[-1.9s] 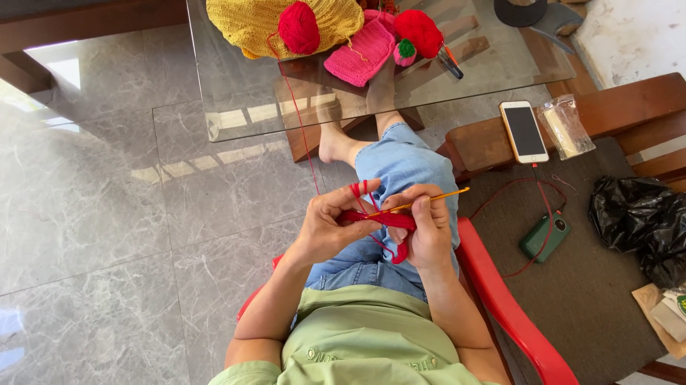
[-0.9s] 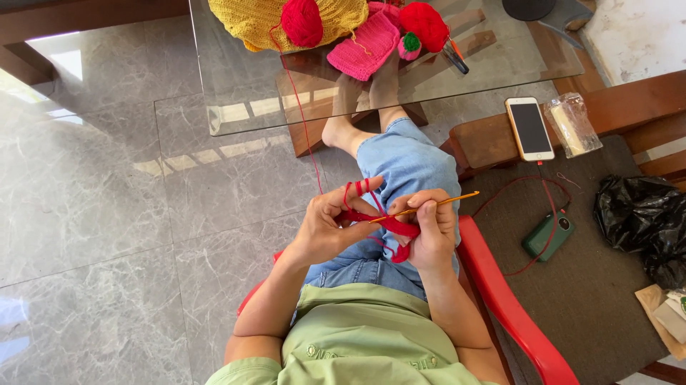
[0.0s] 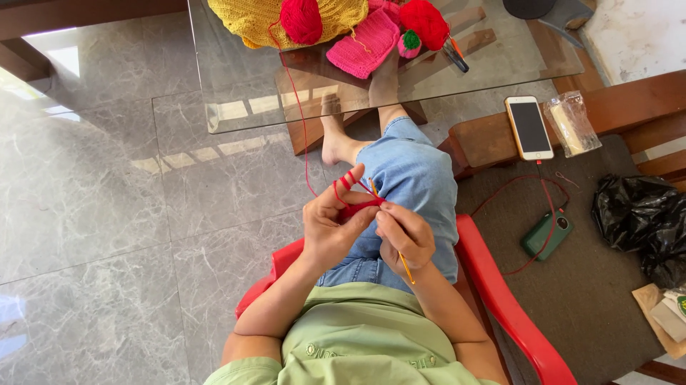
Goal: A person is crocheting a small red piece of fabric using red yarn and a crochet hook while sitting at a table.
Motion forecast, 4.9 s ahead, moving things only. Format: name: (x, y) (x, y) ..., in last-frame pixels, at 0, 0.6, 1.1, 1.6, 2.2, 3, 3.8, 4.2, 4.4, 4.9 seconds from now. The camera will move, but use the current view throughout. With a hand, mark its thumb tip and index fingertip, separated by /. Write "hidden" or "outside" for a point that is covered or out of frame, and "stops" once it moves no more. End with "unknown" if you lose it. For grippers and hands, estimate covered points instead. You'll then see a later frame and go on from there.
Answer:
orange crochet hook: (392, 233) (439, 234) (422, 214) (398, 240) (429, 235) (443, 235) (423, 209) (554, 234) (658, 264) (495, 191)
small red crocheted piece: (367, 209) (385, 225) (387, 224) (375, 213) (384, 222) (385, 228) (389, 219) (507, 245) (598, 263) (453, 204)
left hand: (378, 209)/(365, 166) (375, 218)/(370, 182) (360, 214)/(371, 189) (385, 221)/(372, 178) (383, 220)/(373, 180) (378, 224)/(380, 194) (372, 213)/(372, 191) (275, 203)/(283, 184) (205, 137)/(216, 126) (137, 91)/(148, 52)
right hand: (376, 225)/(376, 220) (432, 233)/(420, 228) (422, 212)/(407, 213) (385, 234)/(385, 225) (430, 237)/(417, 228) (443, 235)/(429, 229) (428, 205)/(411, 206) (590, 214)/(597, 220) (684, 263)/outside (502, 190)/(488, 191)

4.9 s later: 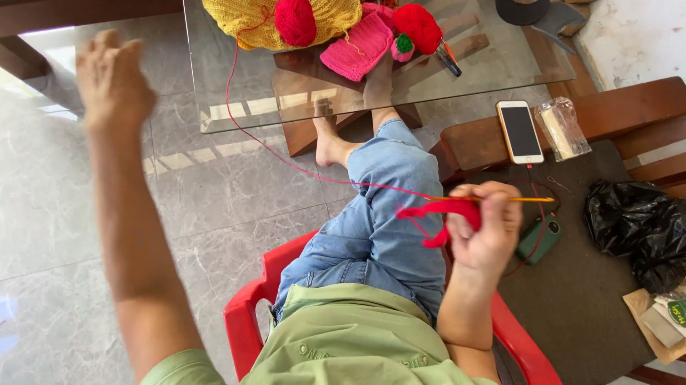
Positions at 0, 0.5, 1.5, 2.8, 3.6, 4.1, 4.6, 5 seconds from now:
orange crochet hook: (490, 199) (455, 202) (404, 243) (442, 238) (423, 237) (405, 240) (430, 247) (436, 260)
small red crocheted piece: (448, 212) (415, 220) (380, 222) (375, 256) (393, 240) (386, 236) (387, 239) (374, 241)
left hand: (135, 93)/(147, 54) (362, 240)/(355, 249) (383, 224)/(341, 157) (375, 245)/(377, 177) (390, 235)/(354, 164) (388, 236)/(353, 162) (384, 230)/(351, 159) (376, 233)/(358, 162)
right hand: (497, 199)/(483, 199) (462, 199)/(444, 202) (389, 236)/(385, 226) (452, 241)/(434, 239) (427, 240)/(411, 230) (398, 246)/(390, 230) (430, 254)/(413, 236) (435, 265)/(420, 249)

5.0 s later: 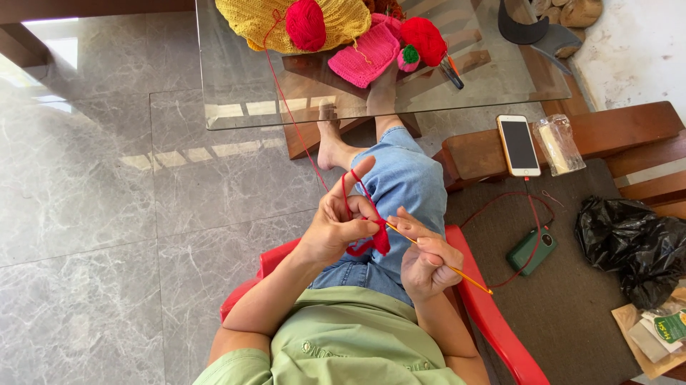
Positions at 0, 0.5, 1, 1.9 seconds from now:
orange crochet hook: (437, 257) (441, 229) (410, 240) (437, 224)
small red crocheted piece: (377, 237) (380, 237) (380, 228) (393, 234)
left hand: (379, 229)/(365, 160) (378, 234)/(377, 173) (389, 221)/(357, 167) (375, 226)/(373, 175)
right hand: (436, 262)/(422, 247) (453, 233)/(431, 231) (398, 231)/(392, 222) (441, 219)/(426, 219)

